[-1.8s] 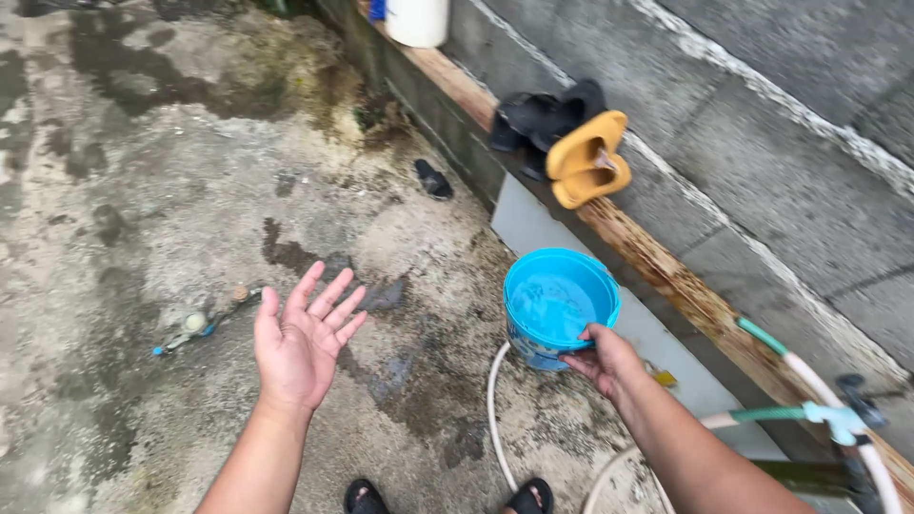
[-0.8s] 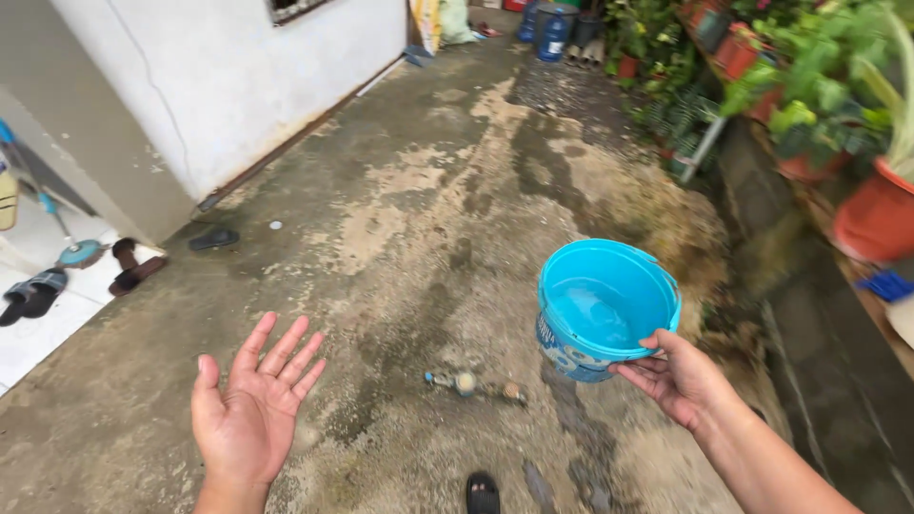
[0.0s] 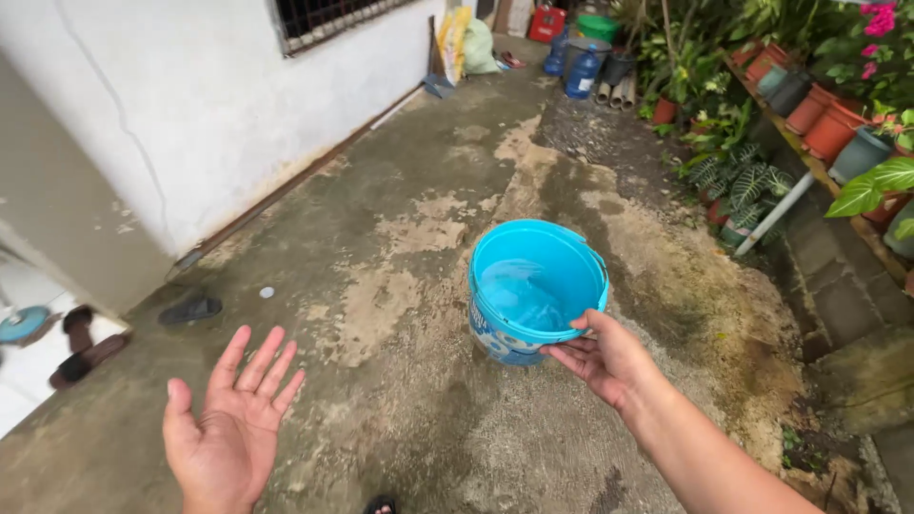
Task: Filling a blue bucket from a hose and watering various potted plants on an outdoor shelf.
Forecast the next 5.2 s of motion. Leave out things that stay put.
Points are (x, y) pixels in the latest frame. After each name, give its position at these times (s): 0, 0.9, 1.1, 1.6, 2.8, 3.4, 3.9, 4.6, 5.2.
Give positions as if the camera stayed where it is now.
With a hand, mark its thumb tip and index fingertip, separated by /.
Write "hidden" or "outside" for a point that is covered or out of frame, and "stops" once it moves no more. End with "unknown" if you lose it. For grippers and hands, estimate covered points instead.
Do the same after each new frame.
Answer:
blue plastic bucket: (536, 290) (543, 138) (557, 120) (594, 83) (646, 28) (661, 26) (666, 27) (686, 56) (708, 83)
left hand: (167, 382)/(250, 332) (364, 80)/(394, 89) (388, 81)/(414, 90) (461, 31)/(488, 22) outside outside outside outside/(664, 3) (686, 17)/(691, 27)
right hand: (578, 322)/(570, 323) (562, 159)/(558, 163) (577, 136)/(573, 141) (610, 96)/(604, 102) (651, 29)/(651, 37) (664, 27)/(665, 33) (665, 27)/(666, 35) (682, 55)/(680, 60) (718, 79)/(717, 83)

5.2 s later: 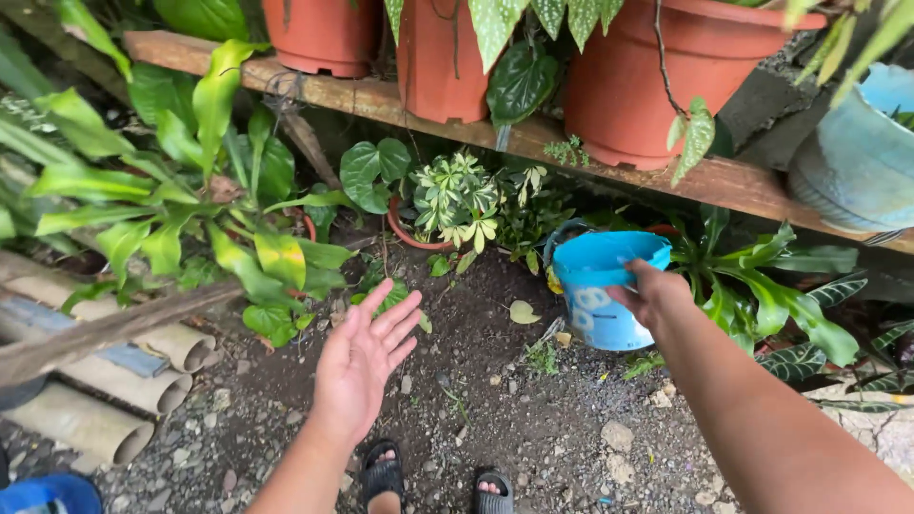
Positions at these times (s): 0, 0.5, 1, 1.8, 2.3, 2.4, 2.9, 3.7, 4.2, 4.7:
blue plastic bucket: (610, 288) (622, 262) (598, 303) (560, 246) (605, 317) (622, 346) (724, 397) outside outside outside
left hand: (352, 310)/(393, 281) (373, 214)/(405, 201) (316, 253)/(354, 235) (303, 267)/(342, 247) (306, 257)/(355, 230) (309, 260)/(362, 231) (389, 198)/(465, 176) (545, 109)/(591, 97) (629, 9)/outside outside
right hand: (630, 263)/(628, 269) (649, 240)/(649, 248) (632, 292)/(633, 296) (573, 222)/(580, 225) (647, 318)/(645, 319) (660, 349)/(665, 354) (786, 436)/(783, 434) outside outside outside

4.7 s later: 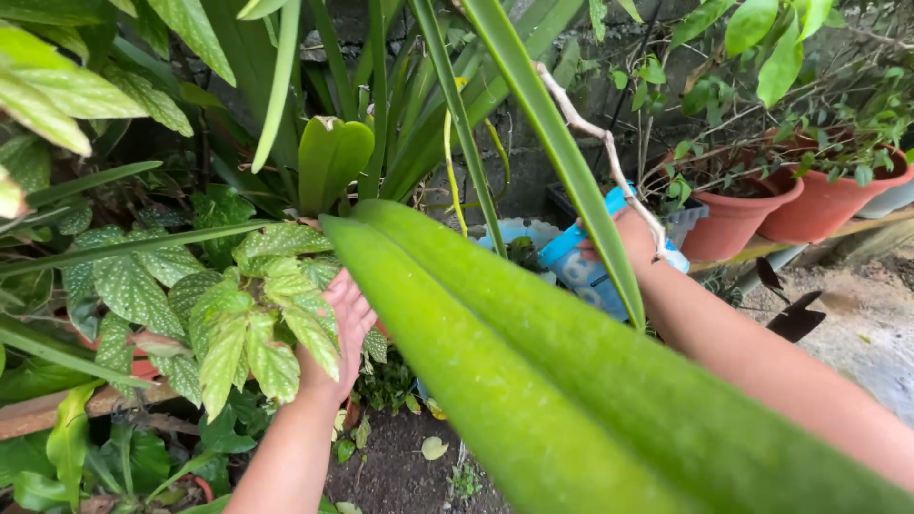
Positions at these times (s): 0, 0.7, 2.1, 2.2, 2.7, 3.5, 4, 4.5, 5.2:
blue plastic bucket: (607, 257) (576, 250) (566, 215) (565, 211) (561, 239) (553, 260) (623, 325) (568, 284) (571, 298)
left hand: (338, 282)/(362, 256) (336, 257)/(353, 225) (299, 206)/(316, 170) (295, 200)/(325, 169) (323, 229)/(342, 206) (337, 271)/(346, 236) (321, 287)/(343, 255) (343, 295)/(355, 261) (304, 288)/(324, 268)
right hand: (590, 217)/(583, 224) (600, 209)/(595, 215) (602, 164)/(599, 173) (599, 162)/(597, 169) (593, 199)/(592, 205) (558, 220)/(560, 222) (647, 279)/(639, 289) (555, 223)/(557, 235) (596, 261)/(592, 267)

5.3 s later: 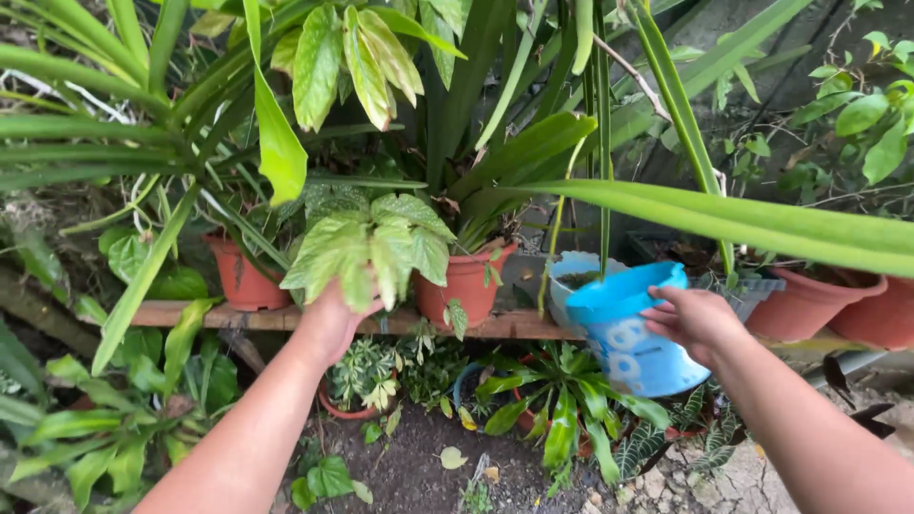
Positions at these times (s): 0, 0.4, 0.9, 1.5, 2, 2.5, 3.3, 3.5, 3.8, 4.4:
blue plastic bucket: (637, 330) (690, 372) (644, 253) (718, 364) outside outside hidden hidden hidden hidden
left hand: (354, 265)/(373, 253) (368, 284)/(379, 255) (365, 301)/(377, 264) (438, 325)/(481, 317) (690, 447)/(736, 437) outside outside outside outside outside
right hand: (658, 291)/(654, 296) (670, 324)/(668, 329) (593, 233)/(600, 235) (779, 386)/(773, 391) outside outside unknown

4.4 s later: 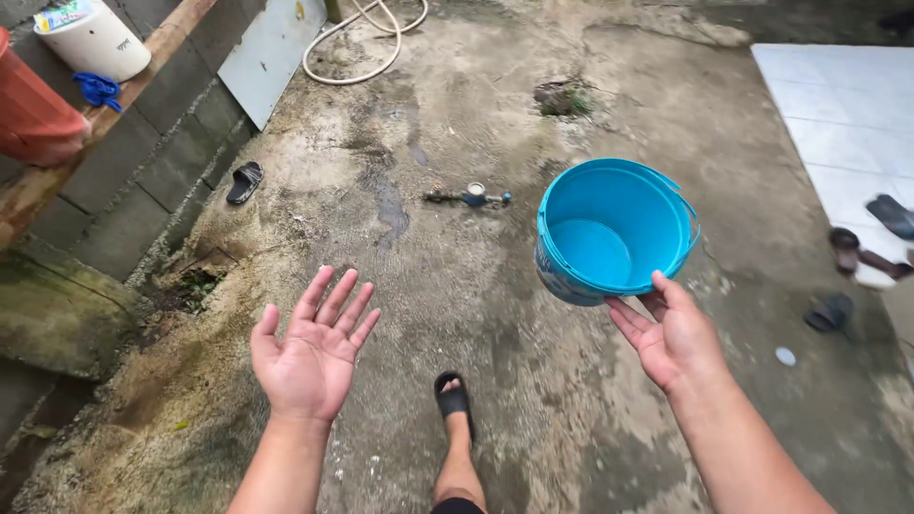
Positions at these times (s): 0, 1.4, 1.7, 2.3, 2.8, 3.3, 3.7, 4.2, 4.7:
blue plastic bucket: (613, 231) outside outside outside outside outside outside outside outside
left hand: (272, 302)/(332, 266) outside outside outside outside outside outside stops
right hand: (659, 277)/(645, 270) outside outside outside outside outside outside outside outside

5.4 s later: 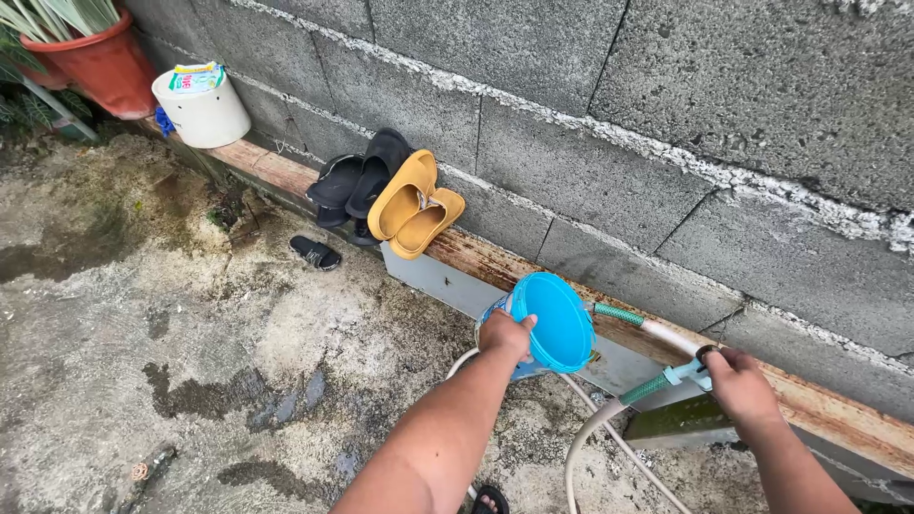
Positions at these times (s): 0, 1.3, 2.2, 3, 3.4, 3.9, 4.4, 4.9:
blue plastic bucket: (543, 326) (552, 322) (550, 324) (547, 324) (547, 323) (549, 322) (552, 330) (518, 338)
left hand: (535, 317)/(514, 325) (528, 307)/(520, 324) (526, 318)/(513, 329) (521, 324)/(504, 323) (520, 323)/(503, 321) (525, 321)/(505, 321) (533, 331)/(516, 331) (489, 348)/(475, 345)
right hand: (707, 351)/(723, 354) (712, 357)/(724, 356) (724, 370)/(724, 355) (728, 372)/(713, 354) (720, 378)/(711, 360) (713, 374)/(707, 366) (685, 357)/(716, 344) (645, 341)/(686, 307)

